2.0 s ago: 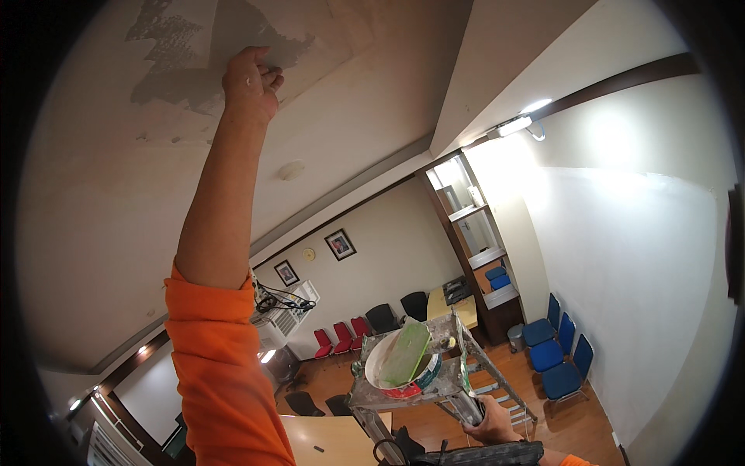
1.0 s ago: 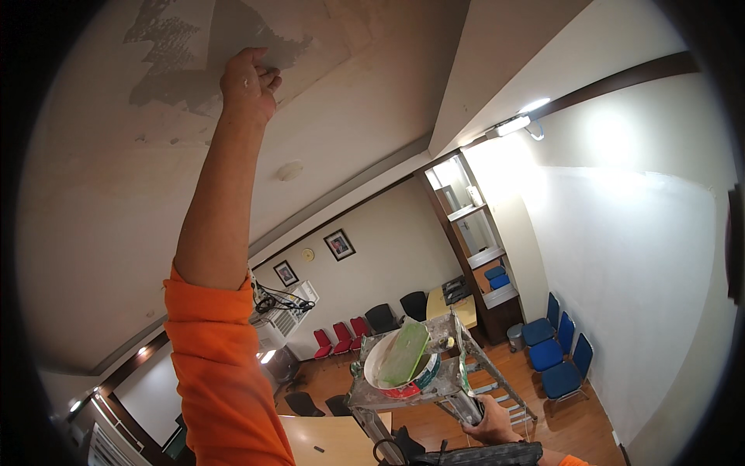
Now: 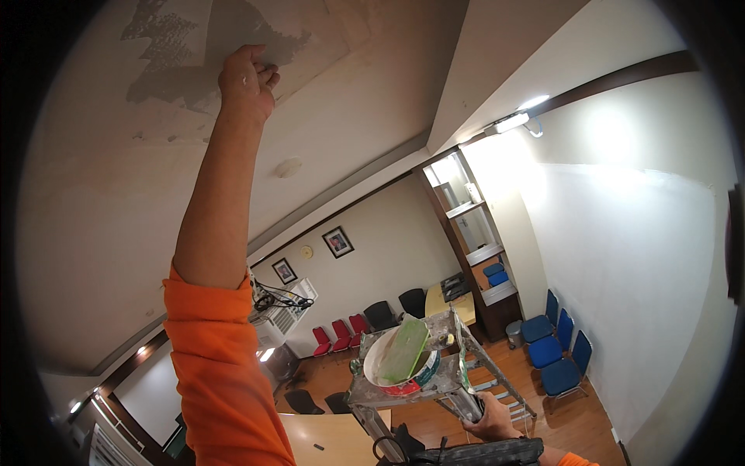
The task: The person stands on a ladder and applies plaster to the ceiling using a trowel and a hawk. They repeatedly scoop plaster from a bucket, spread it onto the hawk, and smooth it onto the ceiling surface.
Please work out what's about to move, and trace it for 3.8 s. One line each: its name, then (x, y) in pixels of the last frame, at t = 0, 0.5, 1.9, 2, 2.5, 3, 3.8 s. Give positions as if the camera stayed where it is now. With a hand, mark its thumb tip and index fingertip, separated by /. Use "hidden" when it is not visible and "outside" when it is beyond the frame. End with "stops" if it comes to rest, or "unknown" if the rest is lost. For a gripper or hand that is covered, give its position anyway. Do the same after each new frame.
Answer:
left hand: (261, 44)/(259, 52) (264, 43)/(256, 55) (308, 171)/(318, 148) (302, 259)/(309, 237) (355, 403)/(359, 390) (357, 404)/(358, 391) (363, 406)/(362, 392)

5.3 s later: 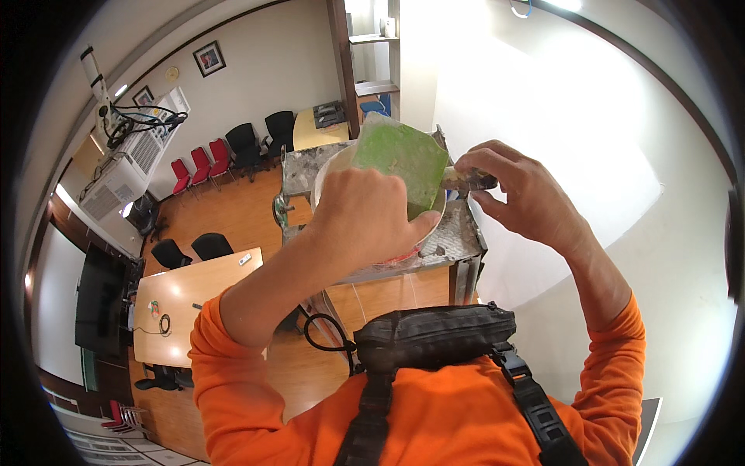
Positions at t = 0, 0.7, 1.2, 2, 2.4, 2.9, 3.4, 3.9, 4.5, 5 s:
green plastic plaster spreader: (399, 163) (314, 104) (407, 91) (425, 122) (320, 150) (315, 161) (306, 161) (298, 161) (294, 158) (261, 163)
metal putty knife: (460, 181) (415, 168) (419, 148) (425, 203) (409, 202) (416, 231) (379, 260) (404, 254) (382, 236) (440, 183)
left hand: (423, 217)/(378, 213) (264, 133)/(280, 137) (368, 103)/(392, 115) (385, 111)/(390, 120) (256, 184)/(266, 168) (281, 205)/(296, 192) (273, 209)/(287, 196) (273, 210)/(279, 193) (264, 215)/(279, 195) (234, 213)/(241, 196)
right hand: (481, 192)/(467, 166) (456, 164)/(445, 149) (454, 146)/(431, 138) (441, 198)/(438, 193) (434, 176)/(434, 174) (458, 192)/(461, 192) (396, 247)/(410, 234) (441, 262)/(436, 234) (415, 236)/(409, 219) (474, 193)/(463, 181)

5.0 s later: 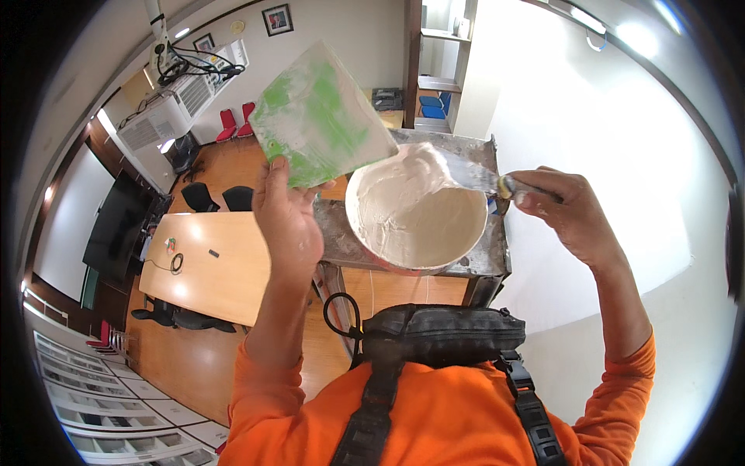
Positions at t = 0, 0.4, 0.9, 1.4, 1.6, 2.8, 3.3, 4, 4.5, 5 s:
green plastic plaster spreader: (318, 119) (372, 168) (391, 176) (349, 180) (355, 183) (334, 123) (327, 120) (332, 117) (344, 118) (379, 141)
metal putty knife: (487, 181) (513, 132) (475, 162) (481, 203) (489, 180) (415, 109) (387, 117) (368, 189) (415, 236) (462, 228)
red and white plaster bucket: (417, 213) (417, 213) (417, 213) (417, 213) (417, 213) (417, 213) (417, 213) (414, 218) (433, 255) (439, 258)
left hand: (281, 159)/(290, 146) (317, 189)/(334, 163) (338, 177)/(368, 165) (301, 188)/(326, 180) (303, 186)/(327, 179) (303, 148)/(324, 133) (298, 144)/(318, 131) (307, 143)/(326, 124) (311, 140)/(321, 125) (338, 142)/(358, 138)
right hand: (517, 197)/(508, 184) (548, 171)/(547, 140) (518, 187)/(514, 164) (530, 215)/(511, 198) (524, 217)/(515, 185) (403, 104)/(404, 65) (391, 135)/(376, 88) (394, 200)/(343, 158) (416, 197)/(385, 144) (482, 178)/(467, 136)

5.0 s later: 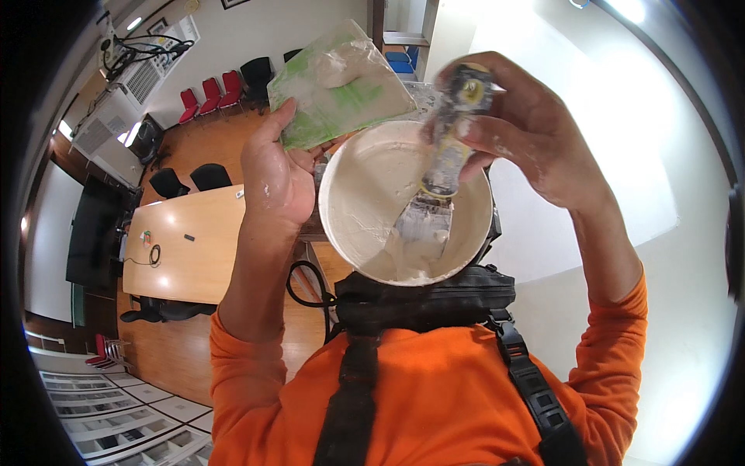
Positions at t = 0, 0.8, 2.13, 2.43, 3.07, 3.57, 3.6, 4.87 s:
green plastic plaster spreader: (338, 91) (352, 113) (369, 162) (344, 148) (352, 154) (320, 128) (325, 123) (381, 144)
metal putty knife: (440, 181) (453, 205) (510, 116) (493, 157) (476, 111) (557, 89) (560, 90) (503, 195)
left hand: (289, 97)/(314, 91) (308, 113)/(319, 109) (298, 142)/(338, 128) (271, 137)/(317, 123) (292, 135)/(328, 122) (272, 142)/(304, 119) (273, 141)/(304, 117) (317, 169)/(331, 122)
right hand: (462, 121)/(439, 75) (492, 148)/(481, 131) (577, 175)/(610, 153) (545, 221)/(549, 214) (560, 132)/(523, 116) (592, 159)/(587, 138) (594, 163)/(593, 140) (504, 240)/(512, 192)

